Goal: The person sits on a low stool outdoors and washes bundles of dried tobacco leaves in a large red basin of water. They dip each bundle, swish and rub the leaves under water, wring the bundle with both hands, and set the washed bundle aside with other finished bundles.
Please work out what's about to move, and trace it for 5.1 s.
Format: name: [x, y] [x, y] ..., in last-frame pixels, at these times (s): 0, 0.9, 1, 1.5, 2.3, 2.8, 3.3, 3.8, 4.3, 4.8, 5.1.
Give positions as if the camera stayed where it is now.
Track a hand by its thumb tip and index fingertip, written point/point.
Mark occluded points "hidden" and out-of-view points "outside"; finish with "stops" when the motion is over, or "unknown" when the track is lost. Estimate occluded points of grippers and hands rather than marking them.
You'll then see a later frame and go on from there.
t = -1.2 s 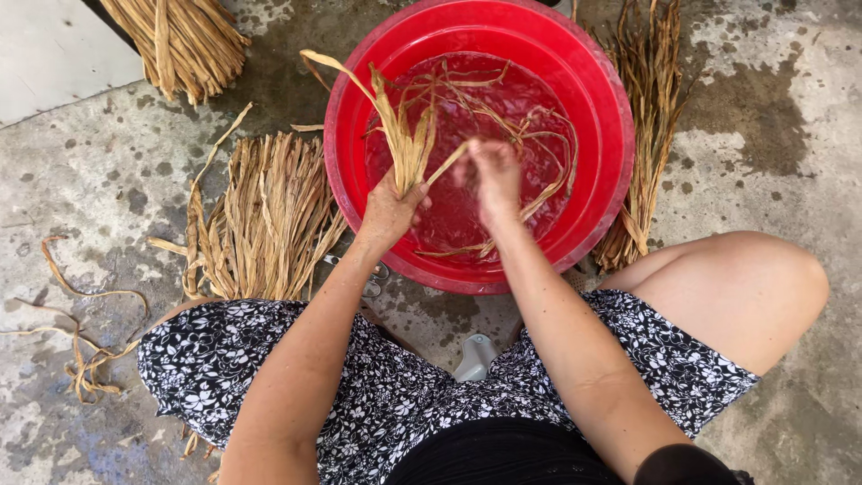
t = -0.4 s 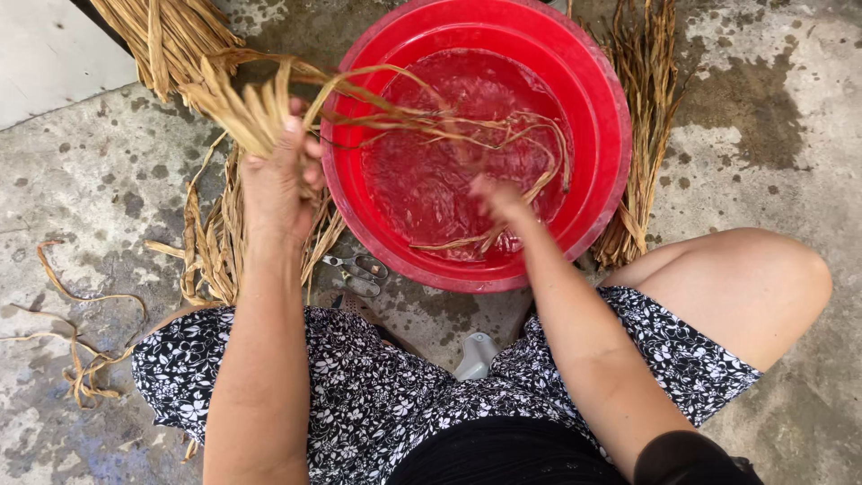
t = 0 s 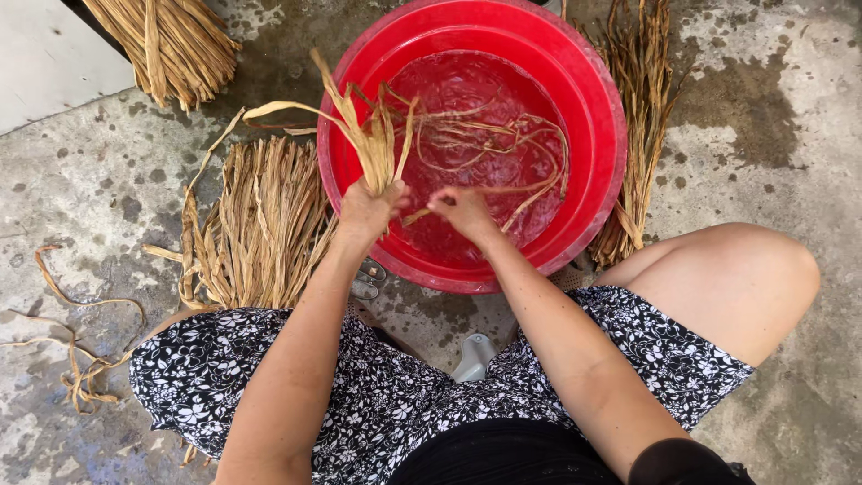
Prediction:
bundle of dried tobacco leaves: [376, 151] [422, 175] [381, 152] [341, 139] [285, 119] [261, 119] [177, 112] [360, 136] [287, 119] [138, 119] outside
single tobacco leaf strand: hidden hidden hidden hidden hidden [497, 147] [535, 98] [540, 136] [535, 148] [520, 160] [558, 91]
left hand: [403, 180]/[397, 177] [430, 211]/[432, 227] [397, 186]/[404, 202] [373, 169]/[373, 157] [316, 150]/[319, 158] [295, 129]/[298, 113] [209, 110]/[205, 93] [383, 177]/[383, 165] [326, 149]/[325, 165] [176, 142]/[200, 134] [14, 134]/[66, 131]
right hand: [422, 207]/[425, 205] [482, 161]/[467, 163] [506, 144]/[501, 148] [455, 231]/[457, 232] [509, 147]/[494, 147] [490, 198]/[492, 196] [623, 70]/[612, 77] [437, 162]/[407, 184] [461, 165]/[461, 152] [463, 191]/[473, 173] [596, 90]/[586, 95]

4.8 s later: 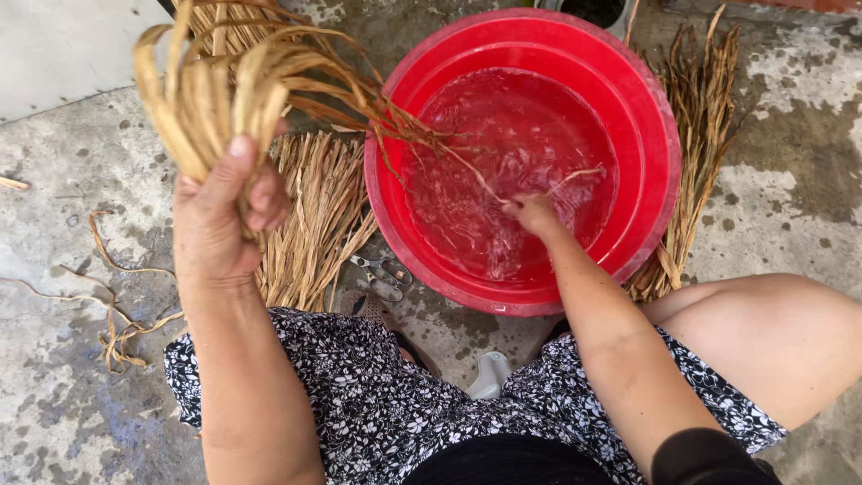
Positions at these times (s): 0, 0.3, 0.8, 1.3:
bundle of dried tobacco leaves: [215, 115] [88, 114] [298, 64] [445, 92]
single tobacco leaf strand: [563, 181] [611, 115] [672, 114] [569, 104]
left hand: [247, 141]/[268, 132] [104, 117]/[147, 118] [345, 92]/[341, 94] [490, 137]/[487, 105]
right hand: [501, 205]/[513, 187] [653, 119]/[642, 123] [752, 22]/[718, 39] [624, 6]/[591, 44]

